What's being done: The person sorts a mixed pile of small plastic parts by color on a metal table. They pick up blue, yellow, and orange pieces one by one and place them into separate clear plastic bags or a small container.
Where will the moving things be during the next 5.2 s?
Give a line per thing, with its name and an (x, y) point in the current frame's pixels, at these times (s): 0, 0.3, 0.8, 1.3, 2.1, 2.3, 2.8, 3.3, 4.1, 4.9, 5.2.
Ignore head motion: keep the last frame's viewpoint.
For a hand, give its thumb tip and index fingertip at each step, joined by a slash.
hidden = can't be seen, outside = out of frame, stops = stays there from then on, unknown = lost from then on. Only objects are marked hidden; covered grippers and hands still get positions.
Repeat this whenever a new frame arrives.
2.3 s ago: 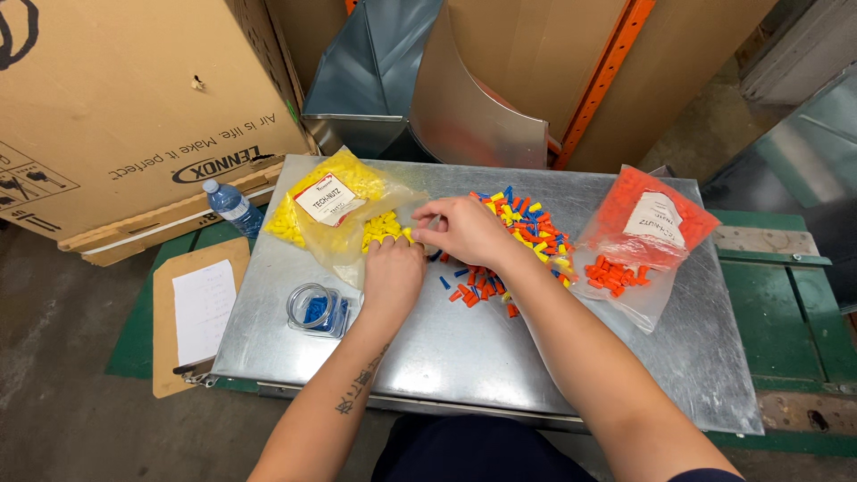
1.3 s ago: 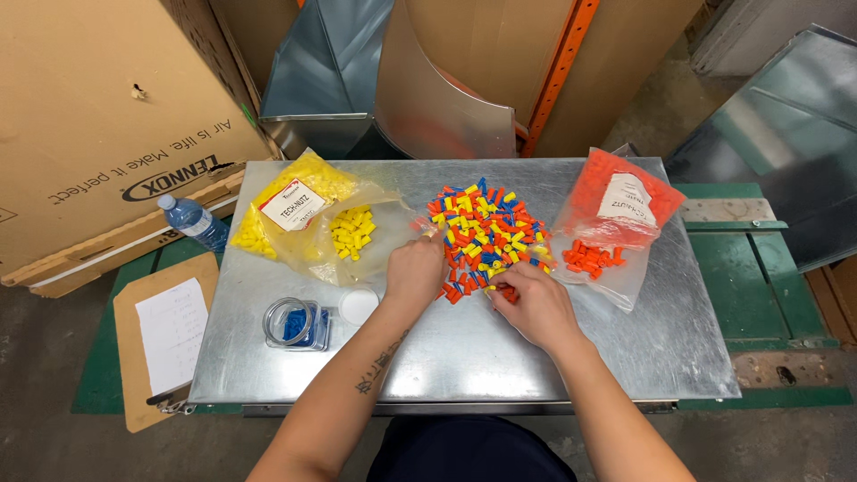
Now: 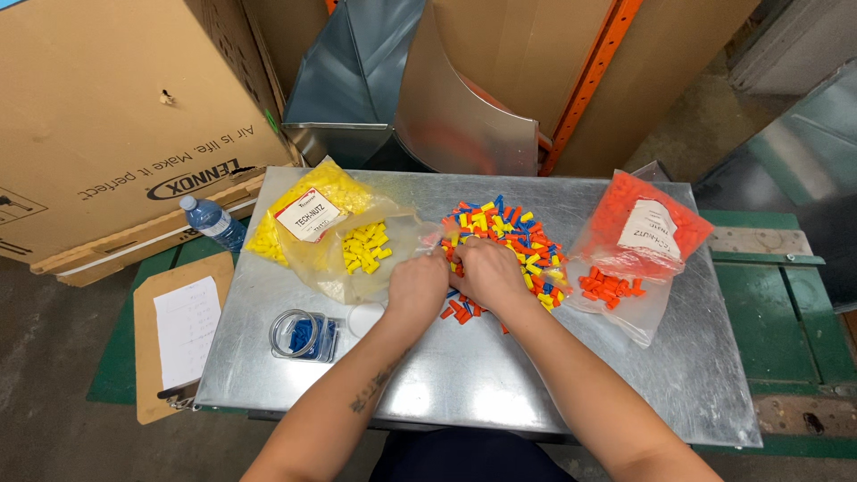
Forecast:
orange wire nut: hidden hidden hidden hidden hidden hidden hidden hidden hidden (547, 335) (619, 330)
left hand: (435, 268)/(435, 269) (436, 248)/(437, 247) (443, 264)/(437, 257) (436, 322)/(433, 310) (511, 309)/(501, 306) (565, 297)/(557, 294) (581, 325)/(572, 319) (468, 321)/(471, 305) (472, 303)/(462, 300) (528, 304)/(517, 301) (598, 295)/(591, 284)
right hand: (452, 276)/(459, 267) (461, 276)/(466, 268) (470, 240)/(478, 234) (435, 269)/(431, 260) (479, 335)/(491, 329) (491, 348)/(501, 344) (621, 338)/(629, 336) (573, 323)/(569, 314) (537, 328)/(541, 318) (542, 338)/(546, 331) (610, 336)/(620, 328)

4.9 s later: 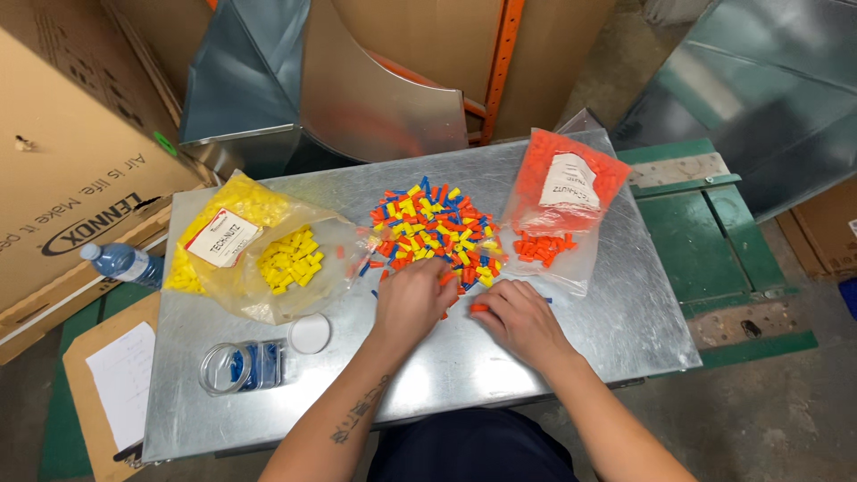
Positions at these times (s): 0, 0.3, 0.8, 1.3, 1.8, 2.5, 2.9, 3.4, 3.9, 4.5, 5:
yellow wire nut: hidden (501, 298) (501, 298) (498, 295) (486, 286) (481, 288) (381, 266) hidden hidden hidden hidden
orange wire nut: (478, 308) (546, 287) (560, 244) hidden hidden hidden hidden hidden hidden hidden hidden
left hand: (453, 282)/(443, 281) (520, 257)/(512, 248) (429, 274)/(428, 267) (387, 305)/(386, 290) (447, 289)/(447, 276) (328, 268)/(320, 261) (378, 294)/(373, 283) (387, 284)/(378, 280) (414, 273)/(407, 271) (513, 261)/(506, 251) (379, 281)/(373, 261)
right hand: (473, 312)/(477, 304) (538, 294)/(546, 285) (556, 254)/(560, 226) (500, 307)/(510, 298) (488, 295)/(495, 286) (484, 295)/(489, 286) (389, 274)/(392, 268) (375, 255)/(372, 245) (433, 318)/(434, 307) (507, 295)/(507, 288) (492, 275)/(490, 272)

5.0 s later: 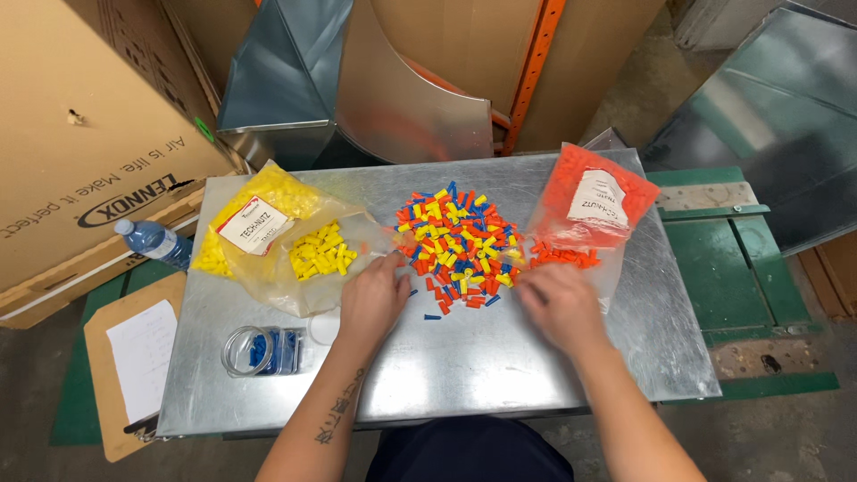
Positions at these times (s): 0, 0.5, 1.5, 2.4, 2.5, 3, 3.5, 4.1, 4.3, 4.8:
clear bag of orange wire nuts: (589, 217) (589, 217) (593, 213) (604, 191) (602, 191) (591, 226) stops
orange wire nut: hidden hidden hidden hidden hidden hidden hidden (450, 282) (504, 304) (479, 313)
left hand: (405, 279)/(400, 259) (406, 275)/(402, 272) (517, 280)/(518, 274) (432, 279)/(431, 260) (425, 278)/(427, 260) (426, 276)/(423, 268) (423, 291)/(429, 282) (451, 292)/(448, 277) (511, 316)/(511, 299) (478, 323)/(480, 309)
right hand: (518, 283)/(516, 280) (477, 304)/(477, 290) (582, 266)/(594, 238) (656, 202)/(655, 201) (649, 202)/(651, 200) (515, 312)/(509, 305) (505, 303)/(504, 292) (566, 271)/(573, 262) (523, 302)/(515, 289) (573, 279)/(571, 270)

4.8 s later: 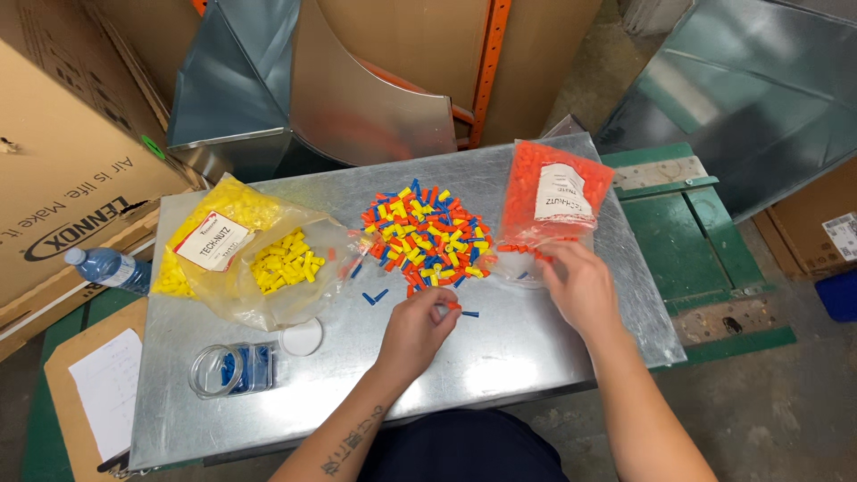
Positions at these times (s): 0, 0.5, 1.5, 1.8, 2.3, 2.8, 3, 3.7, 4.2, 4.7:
blue wire nut: (470, 313) (470, 313) (470, 313) (470, 313) (470, 313) (470, 313) (470, 313) (470, 313) (460, 314) (415, 329)
blue wire nut: hidden hidden hidden hidden hidden (427, 333) (425, 343) (420, 378) (392, 373) (376, 334)
orange wire nut: (453, 307) (485, 301) hidden hidden hidden hidden hidden hidden hidden hidden
orange wire nut: hidden hidden hidden hidden (412, 291) (419, 310) (449, 320) hidden hidden hidden
left hand: (452, 316)/(453, 302) (450, 321)/(440, 309) (411, 300)/(406, 289) (441, 302)/(437, 295) (409, 312)/(410, 300) (413, 322)/(412, 314) (445, 331)/(441, 324) (447, 388)/(429, 362) (390, 377)/(382, 374) (376, 335)/(368, 338)
right hand: (540, 264)/(537, 255) (487, 305)/(481, 296) (502, 275)/(499, 270) (501, 292)/(500, 279) (513, 277)/(514, 269) (460, 318)/(452, 303) (450, 323)/(443, 316) (474, 323)/(473, 309) (469, 321)/(472, 313) (422, 333)/(423, 329)

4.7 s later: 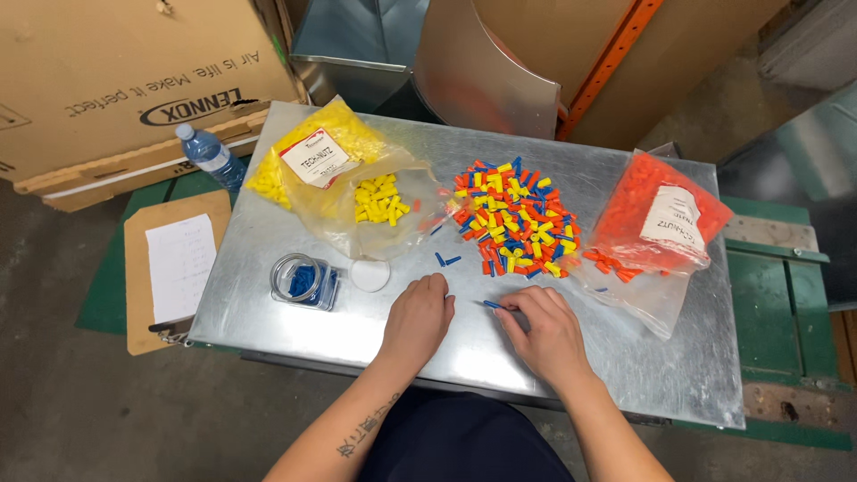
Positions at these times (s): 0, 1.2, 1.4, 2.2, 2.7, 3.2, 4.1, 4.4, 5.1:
blue wire nut: (439, 258) (439, 258) (438, 255) (435, 239) (289, 283) hidden hidden hidden hidden
blue wire nut: (453, 260) (453, 260) (453, 260) (453, 260) (453, 260) (421, 287) hidden hidden hidden
left hand: (450, 297)/(442, 297) (355, 317)/(348, 326) (399, 306)/(403, 290) (435, 247)/(428, 241) (299, 285)/(291, 282) (414, 295)/(409, 293) (396, 317)/(388, 329) (450, 255)/(447, 222) (449, 229)/(443, 207)
right hand: (500, 311)/(502, 307) (320, 279)/(319, 273) (421, 268)/(421, 264) (450, 259)/(451, 256) (436, 269)/(450, 259) (442, 270)/(451, 270) (386, 256)/(387, 256) (500, 275)/(499, 271) (528, 300)/(526, 294)

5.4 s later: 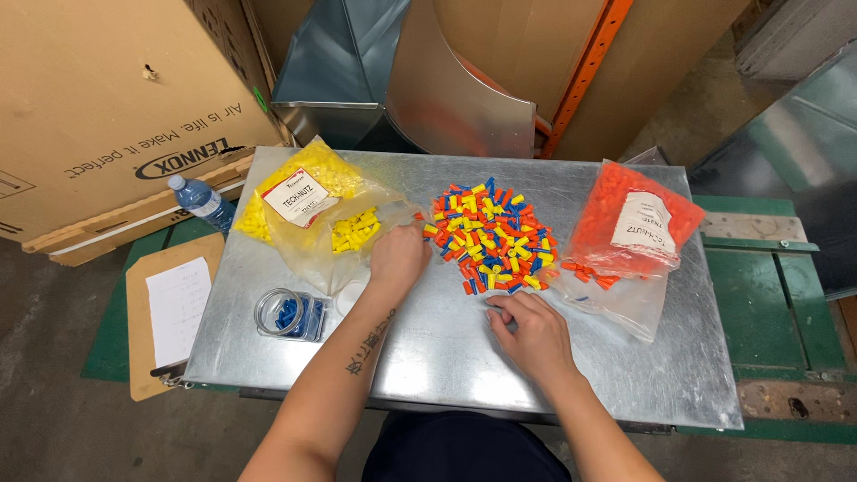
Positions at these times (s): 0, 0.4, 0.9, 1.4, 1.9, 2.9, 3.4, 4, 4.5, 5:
blue wire nut: hidden hidden (461, 252) (381, 272) (282, 300) hidden hidden hidden hidden hidden
left hand: (422, 248)/(415, 241) (389, 266)/(383, 265) (264, 302)/(256, 300) (362, 353)/(360, 336) (375, 360)/(369, 359) (336, 335)/(330, 331) (362, 284)/(379, 289) (390, 248)/(392, 224) (394, 234)/(398, 233) (397, 247)/(395, 236)
right hand: (491, 313)/(490, 305) (476, 258)/(470, 251) (467, 258)/(469, 251) (389, 277)/(387, 268) (291, 300)/(288, 289) (257, 298)/(252, 289) (370, 294)/(362, 280) (427, 254)/(425, 251) (418, 263)/(425, 259) (527, 306)/(531, 299)

